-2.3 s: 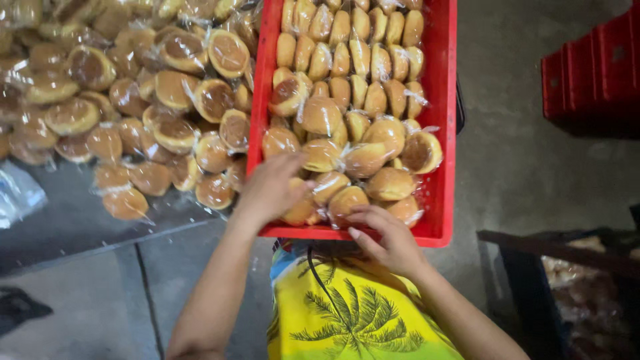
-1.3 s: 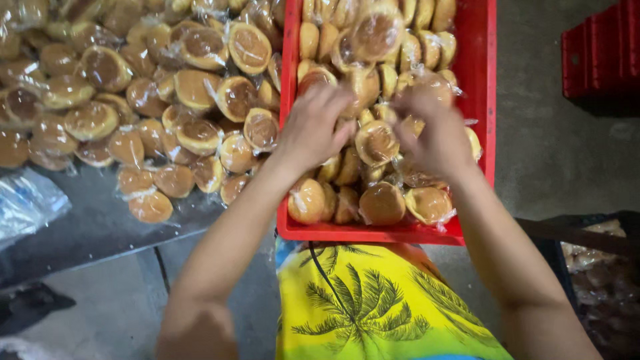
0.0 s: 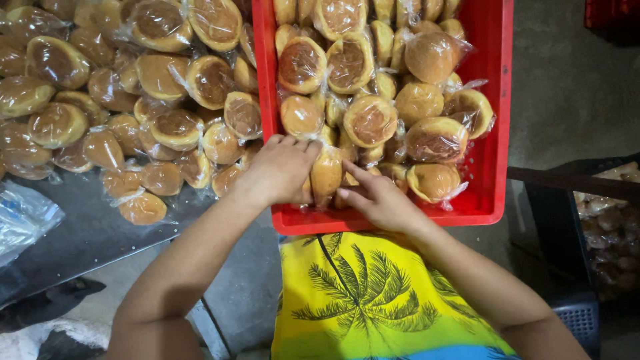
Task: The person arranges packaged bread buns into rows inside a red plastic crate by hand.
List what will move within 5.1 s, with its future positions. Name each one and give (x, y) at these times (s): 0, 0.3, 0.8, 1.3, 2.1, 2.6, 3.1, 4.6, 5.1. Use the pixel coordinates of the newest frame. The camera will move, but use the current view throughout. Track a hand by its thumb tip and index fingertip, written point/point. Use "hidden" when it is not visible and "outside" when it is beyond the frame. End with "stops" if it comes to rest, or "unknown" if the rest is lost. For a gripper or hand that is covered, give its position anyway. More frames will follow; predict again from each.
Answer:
wrapped bun with pale rim: (434, 181) (427, 177) (436, 171) (428, 179) (526, 136) (512, 155) (503, 152) (523, 143) (524, 142)
wrapped bun with sunken center: (468, 112) (468, 112) (476, 62) (468, 88) stops
wrapped bun with dark underside: (418, 103) (418, 103) (420, 82) (430, 88) stops
oval golden wrapped bun: (370, 121) (370, 121) (383, 55) (401, 49) stops
oval browned wrapped bun: hidden hidden (352, 23) (379, 34) stops
pale golden wrapped bun: (303, 188) (306, 181) (312, 167) stops
golden wrapped bun: (327, 172) (333, 166) hidden hidden (342, 165) stops
left hand: (307, 200)/(319, 149) (338, 190)/(339, 151) (387, 139)/(396, 108) (371, 162)/(376, 142) (423, 186)/(431, 180) (383, 194)/(390, 183) (373, 183)/(386, 166) (438, 192)/(444, 180) (427, 191)/(422, 181)
right hand: (345, 190)/(346, 156) (414, 170)/(428, 150) (421, 101)/(444, 59) (422, 196)/(429, 160) (517, 143)/(537, 114) (505, 161)/(523, 135) (497, 159)/(513, 133) (525, 148)/(532, 127) (523, 147)/(532, 126)

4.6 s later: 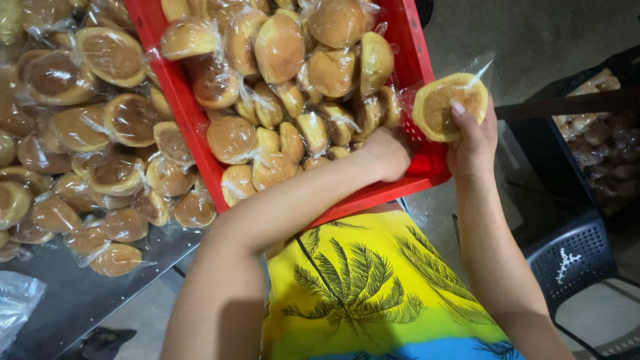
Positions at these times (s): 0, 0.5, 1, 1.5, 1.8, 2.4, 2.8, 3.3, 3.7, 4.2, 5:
wrapped bun with pale rim: (450, 107) (449, 107) (444, 122) (446, 104) (316, 21) (283, 1) stops
wrapped bun with sunken center: (375, 62) (375, 62) (375, 62) (375, 62) (375, 73) (400, 151) (391, 153) (398, 156) (404, 159) stops
wrapped bun with dark underside: (332, 70) (332, 70) (332, 70) (332, 70) (332, 70) (332, 70) (332, 70) (332, 70) (346, 78) (348, 42) (348, 42)
left hand: (399, 169)/(402, 155) (387, 171)/(381, 162) (402, 163)/(398, 135) (396, 173)/(390, 143) (395, 172)/(393, 139) (389, 168)/(389, 138) (391, 176)/(385, 141) (380, 173)/(375, 151) (347, 123)/(348, 117) (328, 105)/(328, 91) (334, 148)/(338, 116)
right hand: (458, 109)/(464, 83) (455, 109)/(463, 83) (449, 132)/(492, 105) (442, 116)/(497, 71) (367, 97)/(374, 49) (407, 152)/(407, 131) (398, 147)/(401, 139) (394, 141)/(396, 132) (375, 117)/(382, 83) (376, 99)/(378, 83) (374, 124)/(373, 96)

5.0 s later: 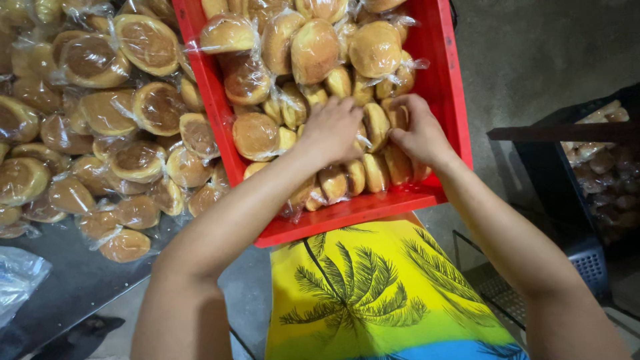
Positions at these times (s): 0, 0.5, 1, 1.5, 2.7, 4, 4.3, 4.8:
wrapped bun with dark underside: (375, 49) (375, 49) (375, 49) (375, 49) (465, 80) (413, 108) (413, 119) (413, 119)
small round wrapped bun: (255, 135) (255, 135) (240, 128) (258, 133) stops
left hand: (352, 151)/(359, 119) (352, 145)/(367, 112) (300, 175)/(292, 132) (357, 151)/(367, 105) (416, 137)/(413, 103) (394, 135)/(403, 101) (357, 115)/(362, 102) (346, 148)/(341, 119)
right hand: (393, 130)/(394, 103) (397, 127)/(405, 99) (384, 128)/(384, 112) (410, 97)/(409, 90) (477, 88)/(484, 40) (409, 128)/(408, 100) (419, 94)/(412, 73) (370, 136)/(359, 110)

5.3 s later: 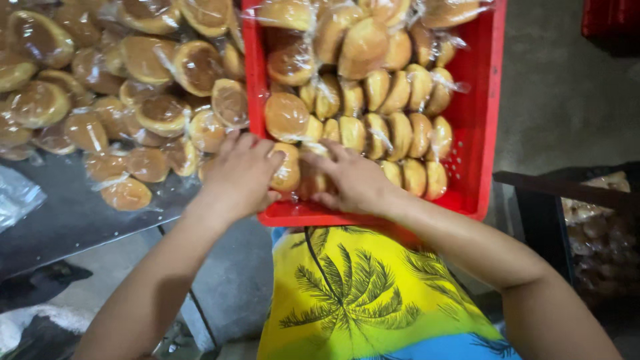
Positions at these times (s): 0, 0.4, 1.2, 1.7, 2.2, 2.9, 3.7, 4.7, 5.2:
small round wrapped bun: (286, 116) (286, 116) (286, 116) (286, 116) (286, 116) (303, 108) (290, 126) stops
oval golden wrapped bun: (363, 48) (363, 48) (363, 48) (363, 48) (371, 48) (382, 65) (435, 176) stops
pale golden wrapped bun: (284, 167) (299, 161) (294, 171) hidden hidden (285, 164) (285, 164) (303, 176) (292, 169)
golden wrapped bun: (314, 175) (434, 125) (347, 165) (310, 173) (323, 169) (317, 166) (317, 166) (330, 179) (318, 172)
left hand: (274, 196)/(275, 155) (295, 191)/(304, 161) (284, 195)/(297, 143) (289, 197)/(302, 137) (326, 195)/(325, 147) (298, 133)/(298, 84) (389, 206)/(403, 162) (292, 198)/(305, 150) (282, 189)/(298, 145)
right hand: (323, 196)/(311, 149) (445, 151)/(444, 96) (351, 187)/(343, 139) (312, 191)/(319, 146) (364, 71)/(386, 16) (372, 94)/(393, 60) (438, 176)/(440, 166) (324, 194)/(326, 155) (322, 181)/(310, 140)

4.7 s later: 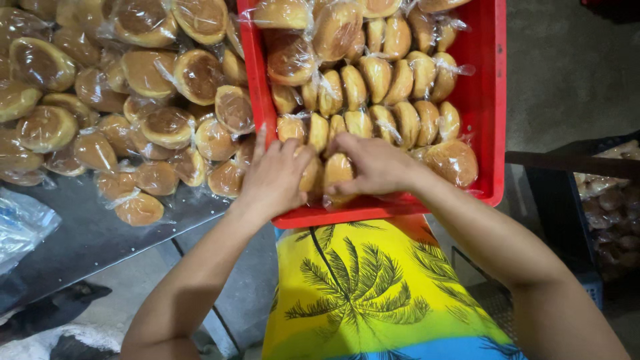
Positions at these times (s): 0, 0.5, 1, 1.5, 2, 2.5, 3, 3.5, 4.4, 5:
oval golden wrapped bun: (450, 163) (450, 163) (450, 163) (450, 163) (433, 164) (386, 152) (398, 147) stops
thick golden wrapped bun: (282, 13) (282, 13) (282, 13) (282, 13) (282, 13) (282, 13) outside (392, 68) (434, 157) (424, 147)
oval browned wrapped bun: (337, 30) (337, 30) (337, 30) (337, 30) (337, 30) (337, 30) (333, 26) (482, 64) (456, 145) (467, 146)
pale golden wrapped bun: (310, 175) (299, 170) (300, 170) (295, 164) (291, 160) (291, 160) (291, 160) (291, 160) (291, 160) (285, 154)
golden wrapped bun: (338, 175) (325, 169) (323, 167) hidden hidden hidden (326, 159) stops
golden wrapped bun: hidden hidden hidden (346, 164) (366, 163) (360, 159) (358, 152) (358, 152) (358, 152) (368, 149)
left hand: (303, 199)/(311, 149) (291, 190)/(304, 144) (308, 202)/(307, 130) (333, 193)/(332, 135) (355, 188)/(366, 146) (359, 190)/(363, 140) (277, 18)/outside (357, 96)/(395, 36) (429, 174)/(441, 134) (374, 157)/(364, 114)
right hand: (335, 191)/(332, 152) (332, 178)/(316, 138) (340, 174)/(346, 133) (349, 174)/(351, 137) (429, 189)/(437, 142) (367, 176)/(390, 125) (352, 36)/outside (487, 86)/(504, 36) (446, 143)/(456, 120) (418, 149)/(435, 119)

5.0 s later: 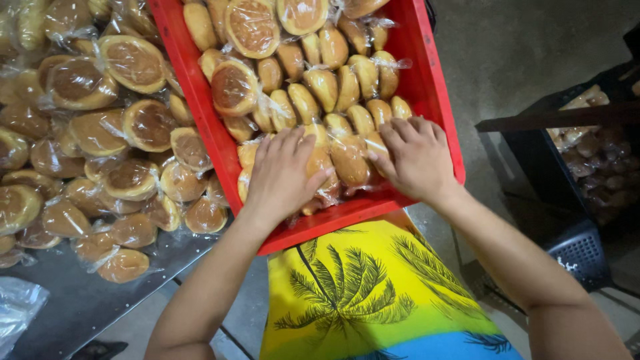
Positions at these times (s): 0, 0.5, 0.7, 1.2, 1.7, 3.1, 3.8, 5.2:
wrapped bun with pale rim: (302, 13) (302, 13) (302, 13) (302, 13) (302, 13) (310, 12) (271, 131) hidden
wrapped bun with brown center: (234, 88) (234, 88) (234, 88) (234, 88) (234, 88) (262, 99) (257, 138) hidden
oval golden wrapped bun: (350, 163) hidden hidden hidden (346, 165) (350, 176) stops
large domed wrapped bun: (364, 6) (364, 6) (364, 6) (364, 6) (364, 6) (364, 6) (364, 6) (375, 93)
thick golden wrapped bun: (378, 153) (405, 158) (395, 157) (384, 158) (375, 158) (386, 160) stops
oval browned wrapped bun: (419, 145) (427, 145) (419, 144) (401, 140) hidden (401, 164) stops
golden wrapped bun: (320, 168) (312, 171) (312, 171) (312, 171) (314, 176) (318, 184) stops
left hand: (329, 173)/(311, 134) (409, 180)/(402, 123) (391, 183)/(389, 133) (387, 181)/(381, 132) (320, 174)/(295, 136) (246, 109)/(249, 65) (259, 165)/(243, 110) (304, 155)/(332, 124)
right hand: (371, 157)/(382, 124) (453, 105)/(459, 75) (429, 126)/(428, 104) (388, 139)/(396, 121) (358, 166)/(364, 134) (304, 18)/outside (281, 128)/(287, 94) (378, 104)/(382, 63)

